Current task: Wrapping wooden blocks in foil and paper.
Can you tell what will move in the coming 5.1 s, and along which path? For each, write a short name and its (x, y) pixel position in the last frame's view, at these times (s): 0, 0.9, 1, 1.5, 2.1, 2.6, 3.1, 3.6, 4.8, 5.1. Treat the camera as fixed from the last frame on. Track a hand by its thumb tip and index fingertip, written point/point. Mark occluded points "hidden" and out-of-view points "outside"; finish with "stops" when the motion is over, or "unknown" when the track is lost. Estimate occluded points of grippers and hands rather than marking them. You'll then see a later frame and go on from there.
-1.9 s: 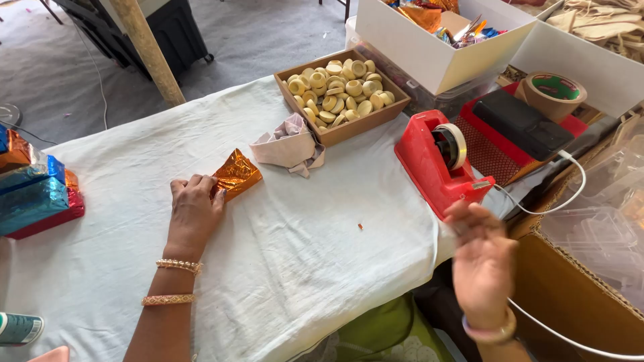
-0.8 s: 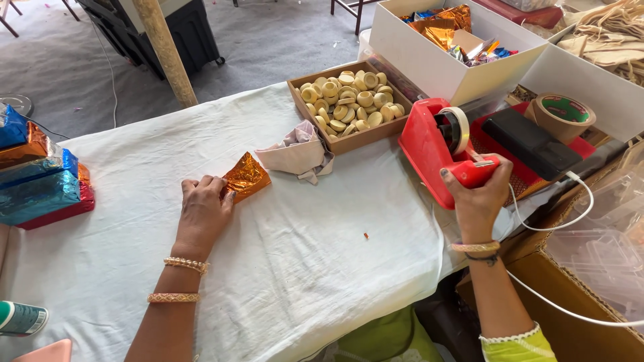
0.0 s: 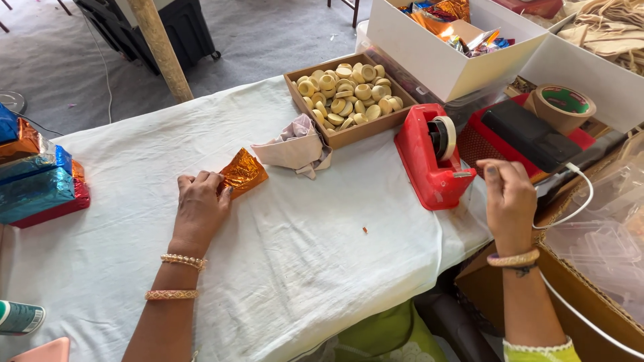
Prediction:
orange foil-wrapped wooden block: (232, 179) (232, 177) (232, 177) (235, 177) (235, 178) (235, 178) (235, 178) (238, 176) (245, 181) (245, 179)
left hand: (229, 190)/(223, 180) (228, 190)/(221, 179) (228, 191)/(221, 180) (232, 190)/(223, 180) (232, 191)/(224, 182) (232, 190)/(225, 180) (231, 191)/(224, 181) (236, 188)/(227, 178) (244, 187)/(231, 179) (241, 187)/(229, 157)
right hand: (486, 163)/(482, 162) (474, 170)/(476, 172) (469, 180)/(471, 180) (459, 200)/(463, 197) (499, 200)/(494, 195) (472, 190)/(468, 190) (460, 196)/(456, 197) (415, 210)/(416, 210) (239, 169)/(240, 164) (236, 166)/(232, 161)

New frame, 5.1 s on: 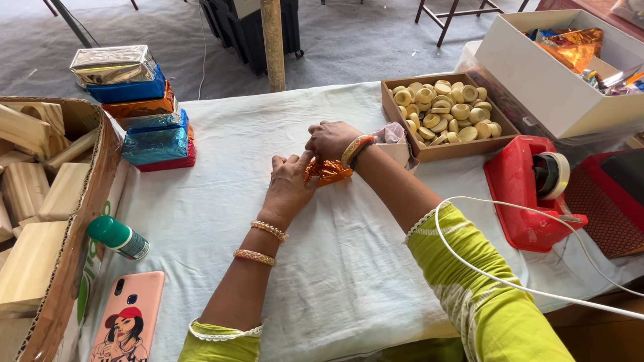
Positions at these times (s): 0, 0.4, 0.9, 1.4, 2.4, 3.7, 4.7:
orange foil-wrapped wooden block: (321, 172) (322, 173) (323, 172) (322, 171) (321, 172) (307, 166) (306, 166)
left hand: (318, 178)/(314, 148) (318, 178)/(312, 168) (317, 180)/(310, 170) (317, 181)/(311, 169) (321, 188)/(307, 153) (300, 150)/(298, 140) (288, 158)/(280, 152)
right hand: (314, 158)/(310, 152) (318, 158)/(320, 155) (315, 156)/(321, 156) (321, 133)/(325, 132) (335, 133)/(331, 144) (313, 153)/(305, 135) (304, 141)/(304, 129)

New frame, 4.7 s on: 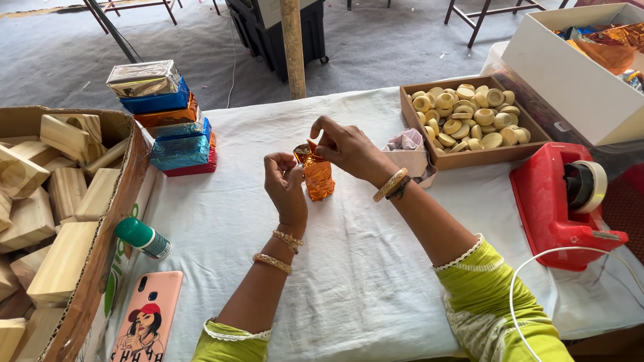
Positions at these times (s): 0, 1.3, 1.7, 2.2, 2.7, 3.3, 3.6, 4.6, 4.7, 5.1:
left hand: (300, 165)/(292, 159) (316, 159)/(312, 149) (321, 166)/(318, 150) (316, 166)/(320, 153) (318, 163)/(321, 153) (312, 162)/(316, 151) (312, 163)/(317, 152) (310, 163)/(315, 151) (312, 162)/(316, 152) (315, 166)/(319, 156)
right hand: (315, 149)/(315, 136) (320, 161)/(314, 155) (322, 167)/(319, 159) (319, 161)/(322, 147) (396, 192)/(407, 179) (613, 222)/(611, 218) (602, 216)/(600, 217) (586, 237)/(624, 229) (589, 242)/(612, 242) (571, 251)/(576, 253)

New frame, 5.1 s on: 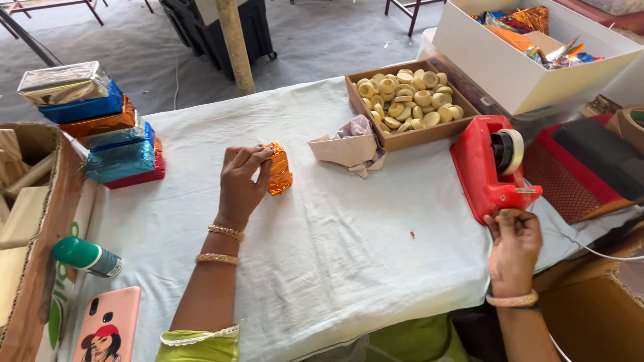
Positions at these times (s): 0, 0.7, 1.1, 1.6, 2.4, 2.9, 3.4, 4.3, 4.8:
right hand: (506, 213)/(511, 213) (553, 208)/(546, 209) (528, 195)/(521, 201) (512, 208)/(513, 217) (279, 133)/(285, 136) (275, 141)/(290, 148) (275, 145)/(290, 140) (286, 153)/(286, 147) (290, 157)/(300, 147)

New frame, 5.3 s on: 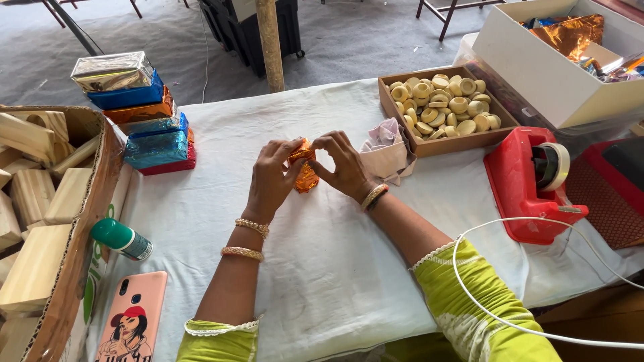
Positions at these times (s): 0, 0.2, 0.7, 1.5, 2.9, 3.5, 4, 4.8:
orange foil-wrapped wooden block: (303, 166) (295, 160) (297, 134) (304, 163) stops
left hand: (303, 161)/(304, 138) (291, 152)/(286, 135) (275, 148)/(267, 133) (309, 161)/(300, 142) (311, 161)/(295, 142) (300, 152)/(298, 147) (294, 148)/(297, 150) (285, 156)/(283, 156)
right hand: (311, 162)/(314, 145) (318, 147)/(327, 131) (318, 147)/(326, 118) (315, 144)/(312, 127) (299, 134)/(300, 135) (303, 146)/(299, 131) (298, 154)/(291, 136) (294, 150)/(284, 137)

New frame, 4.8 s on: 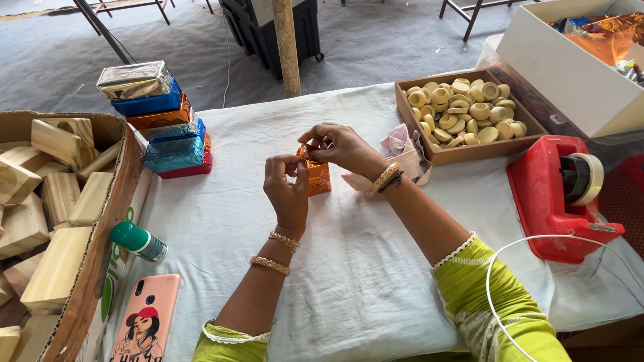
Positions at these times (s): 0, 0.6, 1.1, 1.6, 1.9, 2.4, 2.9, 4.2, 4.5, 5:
left hand: (300, 161)/(298, 161) (308, 166)/(308, 157) (312, 165)/(310, 159) (307, 158)/(304, 136) (307, 159)/(307, 141) (309, 157)/(307, 143) (301, 154)/(303, 142) (313, 158)/(303, 138) (317, 163)/(305, 139) (318, 160)/(307, 139)
right hand: (309, 155)/(300, 142) (311, 154)/(307, 149) (315, 154)/(312, 151) (313, 160)/(305, 153) (313, 164)/(315, 149) (313, 161)/(309, 158) (319, 179)/(314, 174) (307, 169)/(302, 149) (315, 158)/(320, 145) (316, 164)/(317, 143)

